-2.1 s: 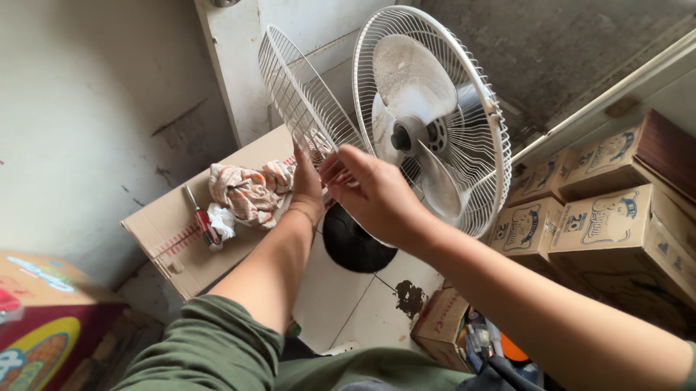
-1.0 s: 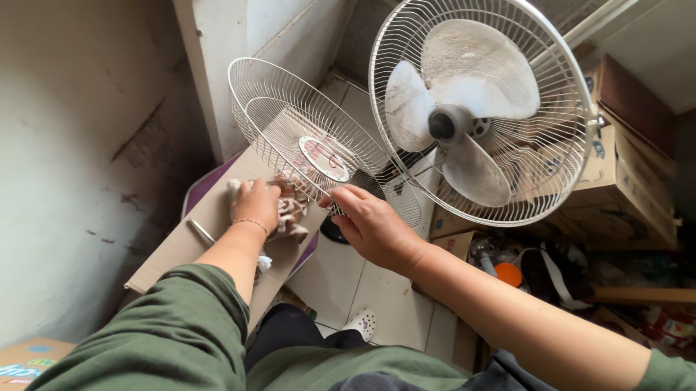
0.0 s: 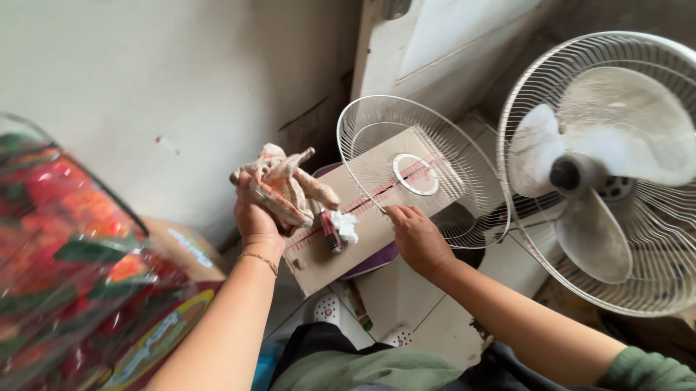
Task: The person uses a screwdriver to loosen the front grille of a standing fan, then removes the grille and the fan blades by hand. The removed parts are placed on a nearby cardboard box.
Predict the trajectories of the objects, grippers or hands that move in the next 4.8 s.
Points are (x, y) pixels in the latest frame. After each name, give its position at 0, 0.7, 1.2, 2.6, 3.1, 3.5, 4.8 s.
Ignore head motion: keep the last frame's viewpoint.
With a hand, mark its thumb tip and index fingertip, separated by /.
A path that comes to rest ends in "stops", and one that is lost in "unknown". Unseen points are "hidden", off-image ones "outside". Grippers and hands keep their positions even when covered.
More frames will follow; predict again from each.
white wire front fan grille: (419, 172) (410, 173) (404, 167) (394, 166) (398, 166) (399, 168) (405, 180)
orange and white patterned cloth: (281, 187) (293, 220) (289, 203) (291, 209) (301, 213) (301, 215) (306, 234)
crumpled white tissue: (344, 226) (344, 226) (344, 226) (344, 226) (305, 190) (305, 195) (310, 210)
left hand: (243, 176)/(261, 175) (284, 221)/(276, 222) (323, 231)/(311, 205) (339, 219)/(330, 212) (302, 207)/(294, 199) (310, 207)/(300, 207) (294, 216)/(288, 218)
right hand: (395, 228)/(386, 208) (367, 241)/(377, 226) (369, 246)/(379, 232) (368, 236)/(373, 228) (368, 249)/(375, 234) (368, 248)/(374, 232) (382, 241)/(392, 244)

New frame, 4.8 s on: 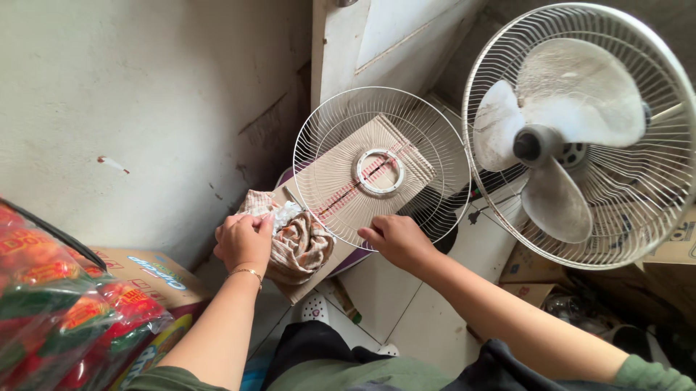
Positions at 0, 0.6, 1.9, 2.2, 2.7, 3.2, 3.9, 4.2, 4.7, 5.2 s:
white wire front fan grille: (381, 169) (386, 181) (379, 177) (371, 164) (367, 163) (379, 168) (378, 167) (382, 167) (379, 172) (384, 173)
crumpled white tissue: (285, 215) (294, 248) (272, 230) (275, 207) (283, 204) (281, 207) stops
standing fan with white rear cage: (574, 143) (574, 143) (574, 143) (574, 143) (574, 143) (574, 143) (574, 143) (567, 156) (574, 161) (563, 161)
left hand: (270, 221)/(263, 224) (328, 224)/(320, 227) (265, 242)/(257, 224) (269, 215)/(267, 198) (277, 203)/(276, 198) (305, 181)/(299, 169) (420, 177)/(419, 160) (435, 181)/(436, 163) (419, 175)/(419, 152) (449, 147)/(447, 110)
right hand: (364, 235)/(376, 236) (451, 270)/(457, 274) (372, 257)/(367, 240) (344, 241)/(341, 228) (343, 244)/(342, 231) (399, 219)/(401, 213) (660, 226)/outside (683, 236)/outside outside outside

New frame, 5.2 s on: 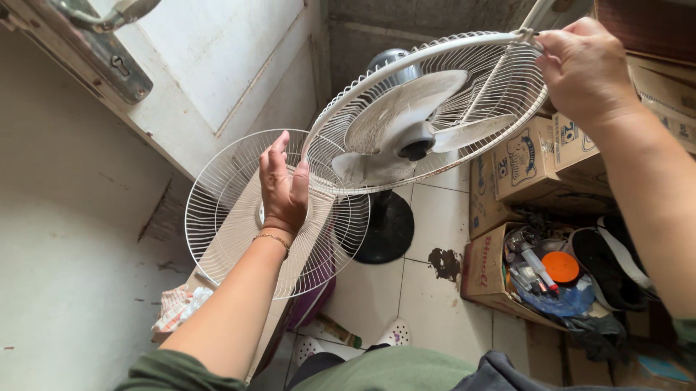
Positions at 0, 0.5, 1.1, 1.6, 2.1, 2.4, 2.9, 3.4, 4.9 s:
dusty three-blade fan propeller: (409, 136) (409, 136) (409, 136) (408, 130) (411, 129) (416, 127) stops
left hand: (304, 164)/(285, 134) (309, 134)/(306, 114) (311, 137)/(307, 121) (315, 141)/(310, 123) (405, 164)/(410, 131) (406, 150)/(405, 124) (408, 148)/(409, 127) (409, 152)/(409, 125) (404, 144)/(405, 126)
right hand: (541, 57)/(537, 45) (468, 141)/(462, 150) (421, 140)/(412, 141) (414, 139)/(411, 140) (412, 139)/(407, 141) (405, 138)/(406, 147) (421, 142)/(410, 145) (421, 140)/(419, 149) (431, 135)/(413, 155)

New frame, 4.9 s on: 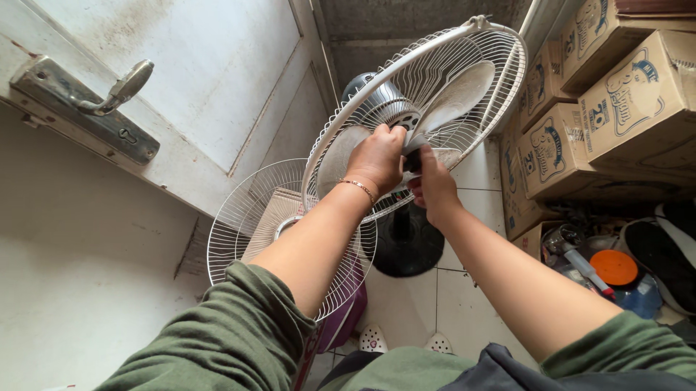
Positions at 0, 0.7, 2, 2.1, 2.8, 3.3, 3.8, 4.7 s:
right hand: (428, 146)/(414, 168) (403, 161)/(415, 171) (398, 169)/(417, 171) (398, 166)/(417, 170) (402, 160)/(417, 170) (419, 159)/(404, 171) (406, 161)/(410, 169) (409, 163)/(423, 172)

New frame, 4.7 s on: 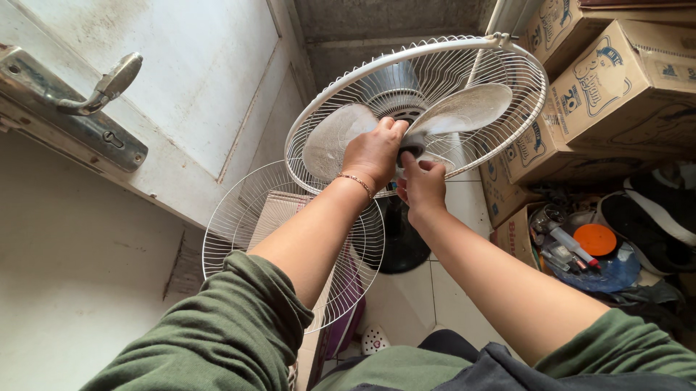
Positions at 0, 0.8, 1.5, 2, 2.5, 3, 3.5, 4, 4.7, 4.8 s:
right hand: (405, 156)/(419, 165) (396, 155)/(423, 159) (394, 157)/(420, 157) (403, 154)/(421, 158) (414, 154)/(413, 159) (417, 157)/(406, 160) stops

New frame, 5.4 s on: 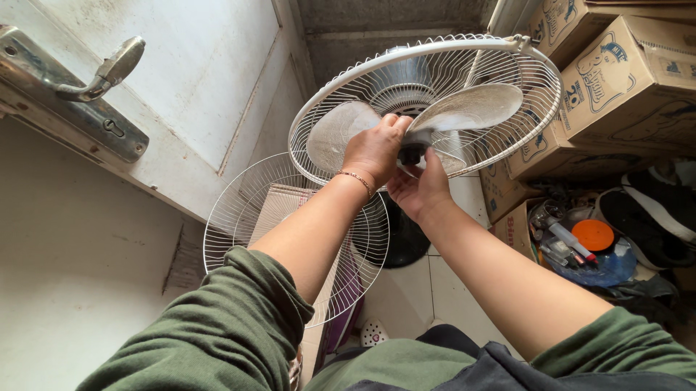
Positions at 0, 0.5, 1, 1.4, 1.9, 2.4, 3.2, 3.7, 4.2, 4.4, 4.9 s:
standing fan with white rear cage: (420, 109) (420, 109) (420, 109) (420, 109) (420, 109) (420, 109) (420, 109) (420, 109) (420, 109) (434, 114) (433, 116)
black blade cap nut: (410, 155) (409, 160) (408, 177) (379, 190) (297, 249) (286, 252) (296, 255) (304, 257) hidden hidden hidden
left hand: (390, 158)/(408, 124) (390, 160)/(407, 125) (386, 150)/(409, 116) (378, 202)/(382, 167) (306, 315)/(305, 297) (284, 336)/(282, 324) (320, 263)/(323, 249) (389, 181)/(392, 161) (409, 85)/(397, 9) (435, 66)/(429, 23) (418, 55)/(434, 51)
right hand: (428, 152)/(406, 162) (421, 158)/(406, 162) (419, 171)/(411, 176) (382, 190)/(378, 192) (319, 239)/(314, 230) (314, 232)/(303, 231) (362, 222)/(359, 216) (430, 153)/(449, 157) (406, 140)/(437, 150) (404, 138)/(435, 151) (404, 141)/(413, 160)

